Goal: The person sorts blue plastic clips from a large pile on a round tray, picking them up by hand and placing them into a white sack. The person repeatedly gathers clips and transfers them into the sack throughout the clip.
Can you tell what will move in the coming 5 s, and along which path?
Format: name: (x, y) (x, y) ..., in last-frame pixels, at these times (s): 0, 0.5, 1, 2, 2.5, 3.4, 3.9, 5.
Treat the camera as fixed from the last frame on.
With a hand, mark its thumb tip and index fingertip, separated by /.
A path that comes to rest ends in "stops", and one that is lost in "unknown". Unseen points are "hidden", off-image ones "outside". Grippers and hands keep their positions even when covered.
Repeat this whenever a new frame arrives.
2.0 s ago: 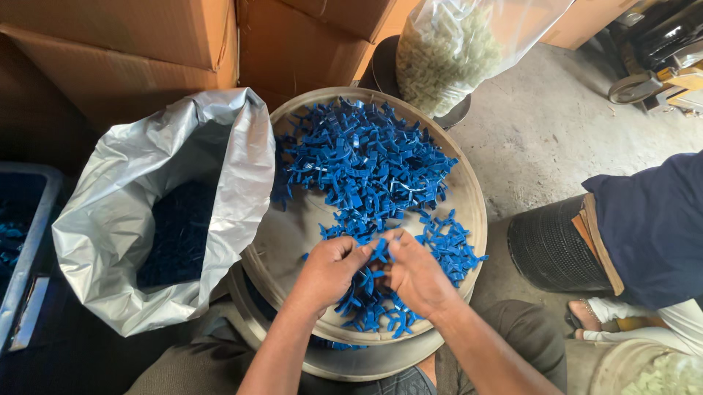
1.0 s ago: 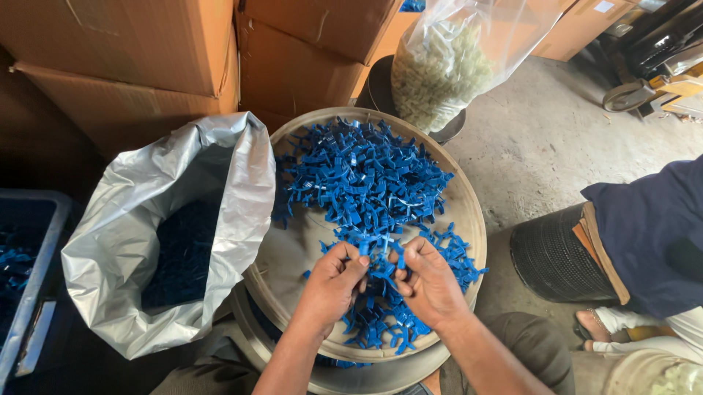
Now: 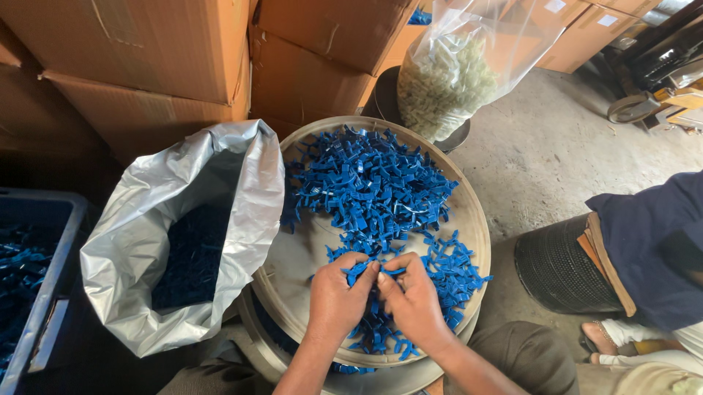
handful of blue plastic clips: (356, 272) (365, 283) (320, 294) (311, 263) (347, 271) (320, 273) (335, 281) (353, 278)
left hand: (377, 265)/(370, 262) (371, 292)/(360, 287) (323, 262)/(326, 271) (338, 250)/(331, 258) (364, 260)/(367, 272) (320, 245)/(321, 241) (330, 243)/(341, 253) (370, 268)/(366, 274)
right hand: (380, 278)/(388, 270) (381, 282)/(382, 272) (408, 276)/(406, 281) (365, 294)/(364, 285) (394, 274)/(398, 258) (361, 306)/(357, 298) (368, 267)/(369, 247) (384, 297)/(392, 293)

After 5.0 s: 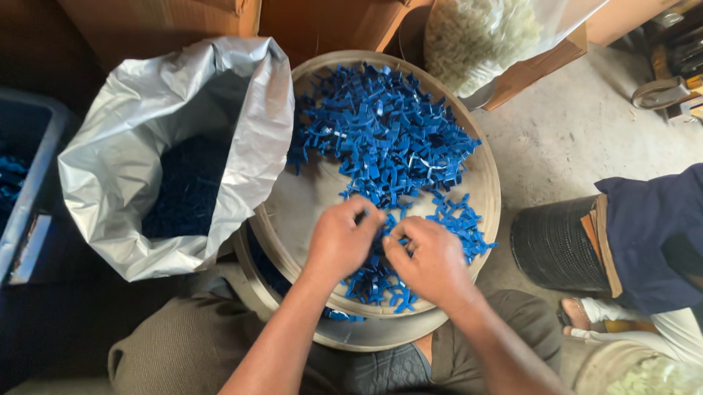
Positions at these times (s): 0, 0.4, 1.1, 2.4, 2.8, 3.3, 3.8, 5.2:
handful of blue plastic clips: (359, 219) (313, 209) (322, 202) (335, 203) (331, 200) (342, 208) (363, 221) (317, 202)
left hand: (380, 211)/(373, 217) (317, 173)/(315, 169) (354, 188)/(344, 194) (366, 196)/(360, 207) (355, 188)/(352, 192) (373, 199)/(360, 212) (396, 223)/(381, 239) (329, 175)/(329, 181)
right hand: (389, 243)/(398, 240) (369, 248)/(370, 222) (375, 247)/(377, 237) (383, 238)/(385, 239) (382, 237)/(385, 229) (378, 227)/(381, 223) (408, 218)/(413, 191) (359, 243)/(365, 237)

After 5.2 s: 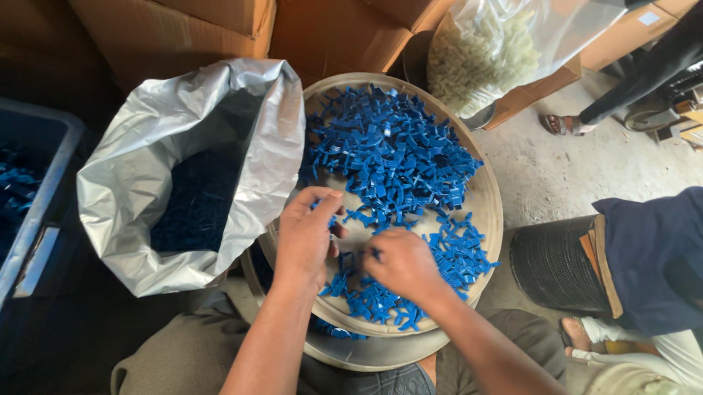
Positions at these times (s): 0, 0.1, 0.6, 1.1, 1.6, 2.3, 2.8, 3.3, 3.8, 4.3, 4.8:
handful of blue plastic clips: (327, 219) (328, 218) (336, 225) (332, 223) (340, 226) (327, 220) (328, 220) (334, 222) (349, 224) (366, 236) (347, 219)
left hand: (339, 194)/(339, 199) (342, 194)/(345, 206) (332, 186)/(337, 195) (318, 184)/(337, 199) (327, 189)/(344, 198) (341, 202)/(328, 193) (340, 198)/(334, 194) (337, 192)/(339, 193) (382, 220)/(374, 231) (383, 232)/(375, 238) (373, 211)/(368, 221)
right hand: (366, 260)/(371, 254) (373, 254)/(378, 250) (361, 244)/(356, 218) (354, 245)/(350, 241) (409, 213)/(406, 202) (354, 295)/(356, 256) (379, 244)/(374, 222) (373, 248)/(378, 242) (399, 252)/(400, 245) (391, 248)/(393, 243) (389, 244)/(385, 259)

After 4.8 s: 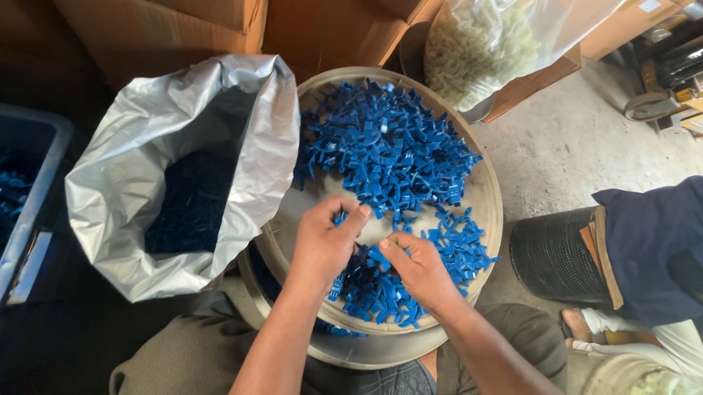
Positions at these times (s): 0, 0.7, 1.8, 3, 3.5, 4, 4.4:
handful of blue plastic clips: (338, 219) (357, 237) (356, 258) (371, 249) (354, 235) (324, 232) (255, 212)
left hand: (365, 211)/(361, 221) (375, 230)/(375, 238) (376, 240)/(376, 235) (398, 252)/(390, 267) (383, 238)/(376, 249) (321, 192)/(320, 196) (225, 172)/(232, 173)
right hand: (382, 244)/(379, 259) (391, 251)/(378, 244) (434, 219)/(418, 197) (407, 224)/(392, 220) (440, 210)/(435, 209) (355, 249)/(358, 242) (365, 242)/(367, 240)

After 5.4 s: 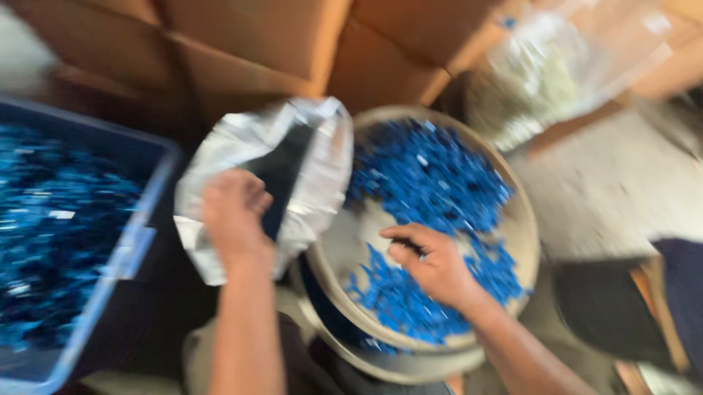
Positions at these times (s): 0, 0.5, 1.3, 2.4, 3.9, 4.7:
round beige tray: (423, 229) (423, 229) (442, 211) (450, 203) stops
small heap of blue plastic clips: (431, 292) (431, 292) (431, 292) (449, 272) (451, 275) (454, 266)
left hand: (238, 175)/(238, 176) (400, 278)/(387, 251) (372, 253)/(335, 221) (423, 298)/(408, 248) (432, 331)/(437, 292) (425, 324)/(417, 306)
right hand: (397, 256)/(391, 240) (498, 319)/(532, 284) (486, 310)/(518, 273) (478, 292)/(494, 252) (457, 345)/(451, 318) (465, 332)/(469, 315)

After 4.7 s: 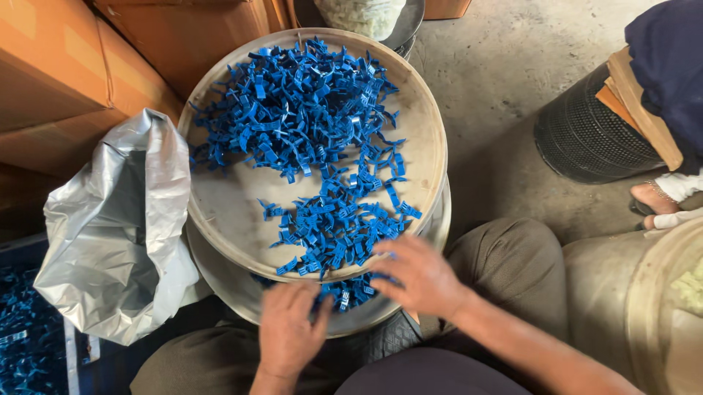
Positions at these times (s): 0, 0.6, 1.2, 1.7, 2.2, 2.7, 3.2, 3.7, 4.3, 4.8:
small heap of blue plastic clips: (341, 225) (331, 217) (331, 222) (334, 219) (327, 213) (337, 216) (343, 230) (343, 234) stops
left hand: (332, 298)/(317, 285) (339, 257)/(313, 225) (338, 256)/(324, 220) (345, 310)/(338, 276) (296, 258)/(278, 233) (303, 240)/(287, 214) (321, 223)/(303, 199) (308, 227)/(297, 213) (308, 228)/(299, 219) (306, 229)/(304, 212)
right hand: (374, 287)/(375, 267) (362, 256)/(354, 213) (363, 254)/(349, 222) (371, 302)/(354, 288) (380, 208)/(383, 179) (378, 213)/(381, 191) (358, 221)/(362, 202) (342, 209)/(346, 180) (320, 221)/(329, 180) (350, 211)/(354, 187)

